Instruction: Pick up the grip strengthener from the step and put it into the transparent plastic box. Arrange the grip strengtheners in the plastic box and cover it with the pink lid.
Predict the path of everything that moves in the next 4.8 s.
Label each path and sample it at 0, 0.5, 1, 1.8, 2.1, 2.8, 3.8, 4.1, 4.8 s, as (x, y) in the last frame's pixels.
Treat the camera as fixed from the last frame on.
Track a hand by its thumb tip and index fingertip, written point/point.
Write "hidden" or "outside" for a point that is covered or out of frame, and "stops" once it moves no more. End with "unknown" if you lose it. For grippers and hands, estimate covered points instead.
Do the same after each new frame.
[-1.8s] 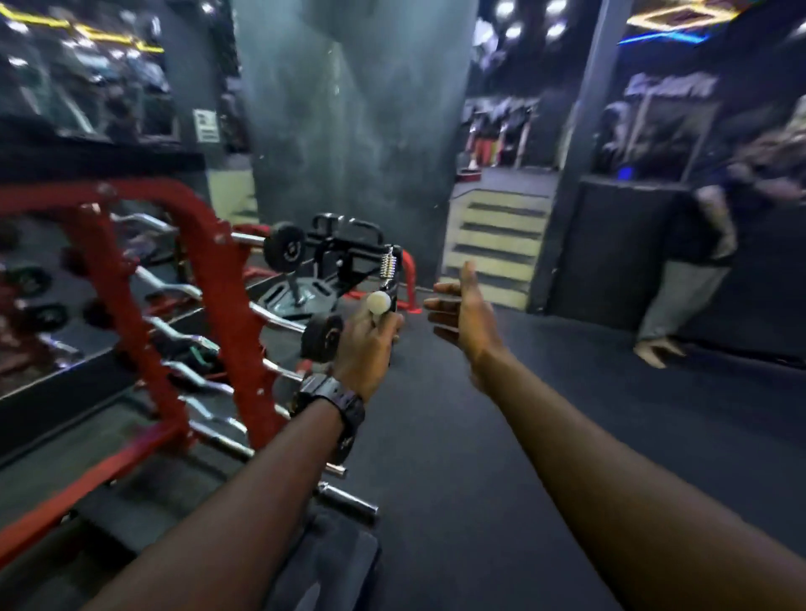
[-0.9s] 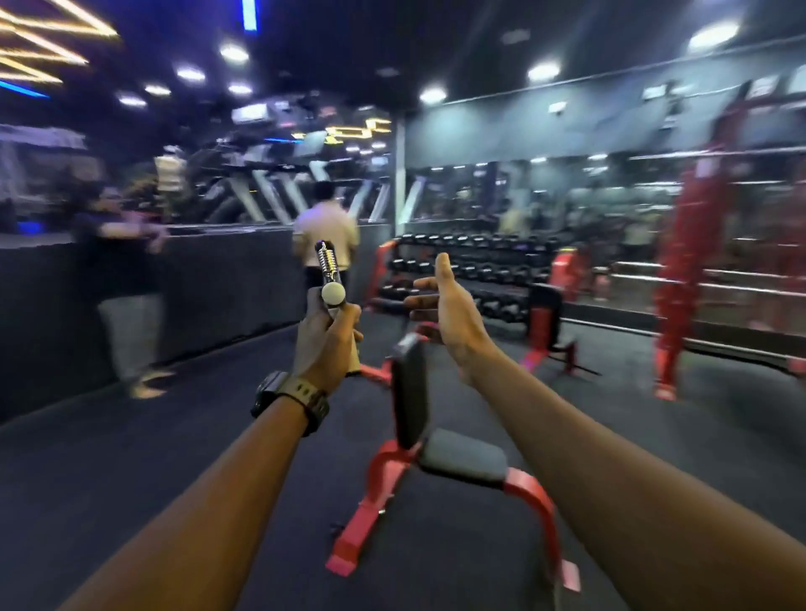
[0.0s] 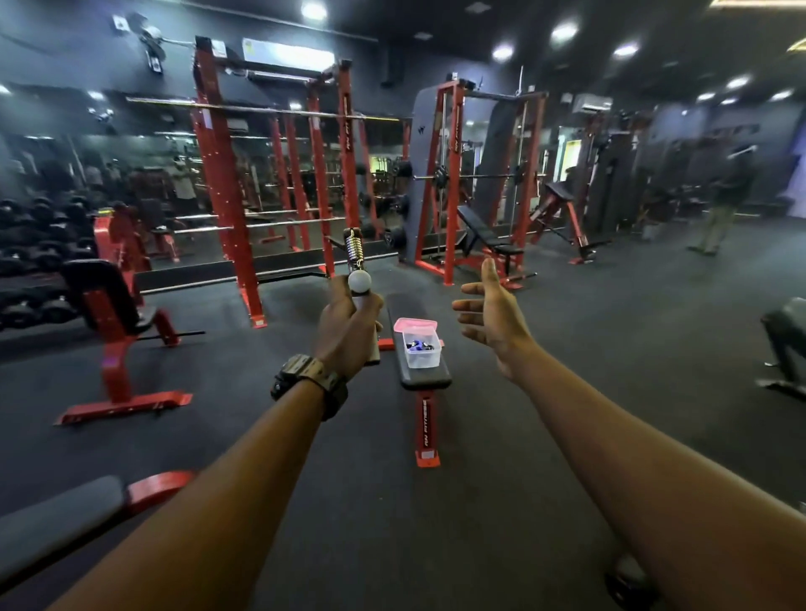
black and grey grip strengthener: (360, 286) (411, 264) (418, 257) (414, 257) (411, 265) (412, 289) (409, 319) stops
left hand: (373, 292)/(371, 297) (413, 271)/(411, 268) (421, 263)/(418, 263) (417, 263)/(413, 265) (413, 273)/(413, 271) (414, 296)/(412, 298) (415, 323)/(403, 324) (412, 324)/(401, 321) (410, 329)/(410, 330)
right hand: (487, 262)/(459, 292) (479, 254)/(460, 276) (464, 252)/(453, 270) (439, 260)/(432, 273) (434, 268)/(429, 278) (426, 292)/(422, 303) (414, 348)/(415, 338) (412, 350)/(414, 340) (417, 336)/(415, 330)

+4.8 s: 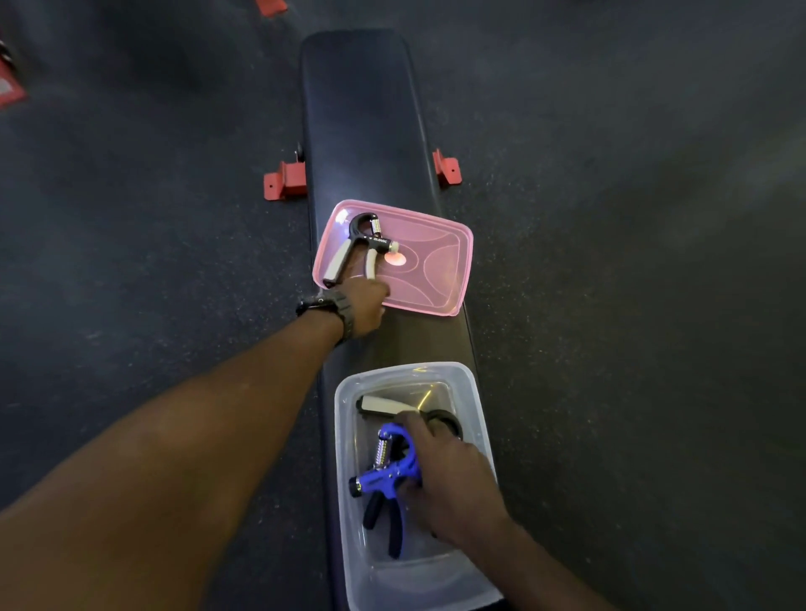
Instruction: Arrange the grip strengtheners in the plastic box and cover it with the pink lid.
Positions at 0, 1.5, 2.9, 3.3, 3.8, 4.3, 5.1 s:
blue grip strengthener: (389, 477) (428, 315) stops
all-black grip strengthener: hidden (407, 485) (413, 501) (412, 524) (413, 542) (419, 541) (409, 532)
left hand: (375, 308)/(377, 296) (365, 264)/(377, 284) (396, 491)/(373, 471) (394, 540)/(382, 497) (385, 557)/(380, 535) (402, 497)/(395, 486) (378, 263)/(401, 299)
right hand: (403, 480)/(394, 418) (427, 255)/(424, 288) (429, 446)/(405, 439) (404, 430)/(398, 400) (407, 411)/(384, 388) (393, 418)/(391, 399) (442, 311)/(450, 321)

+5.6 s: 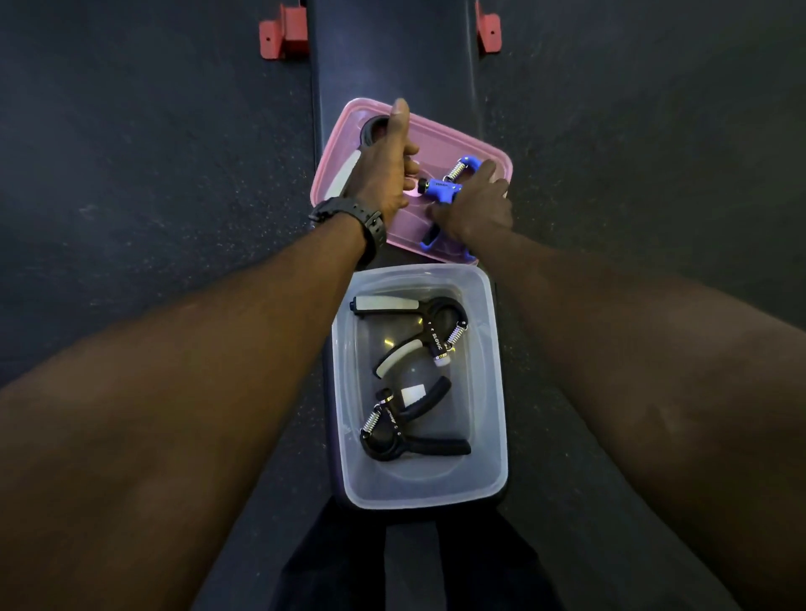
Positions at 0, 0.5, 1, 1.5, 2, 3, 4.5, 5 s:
black and grey grip strengthener: (371, 151) (371, 151) (371, 151) (371, 151) (371, 151) (379, 165) (434, 323) (424, 334)
blue grip strengthener: (451, 194) (452, 186) (438, 269) (401, 433) stops
left hand: (398, 106)/(421, 159) (391, 112)/(423, 174) (345, 147)/(399, 217) (350, 341)/(391, 366) (371, 401)/(406, 409) (331, 78)/(357, 124) (419, 328)/(416, 314) (419, 334)/(416, 309)
right hand: (427, 206)/(481, 173) (433, 210)/(486, 176) (448, 313)/(437, 283) (424, 469)/(384, 453) (395, 409)/(399, 416) (394, 132)/(390, 162) (425, 381)/(428, 366) (404, 377)/(414, 359)

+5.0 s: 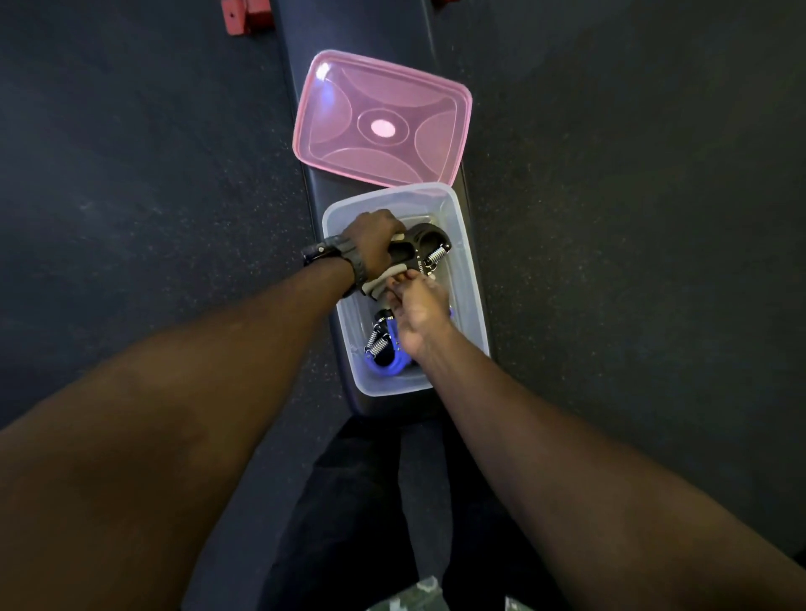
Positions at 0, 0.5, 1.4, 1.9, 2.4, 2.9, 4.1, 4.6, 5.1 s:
pink plastic lid: (383, 126) (383, 126) (383, 126) (378, 76) (365, 141) (409, 311) (409, 284) stops
left hand: (403, 254)/(400, 236) (393, 150)/(400, 144) (308, 88)/(313, 116) (290, 40)/(311, 87) (301, 134)/(320, 130) (361, 311)/(332, 286) (340, 204)/(338, 208) (341, 206)/(343, 206) (353, 155)/(367, 179)
right hand: (394, 290)/(400, 271) (409, 211)/(402, 206) (462, 126)/(474, 125) (464, 73)/(466, 50) (413, 228)/(402, 196) (449, 305)/(474, 264) (450, 188)/(447, 190) (449, 181)/(450, 189) (413, 132)/(413, 164)

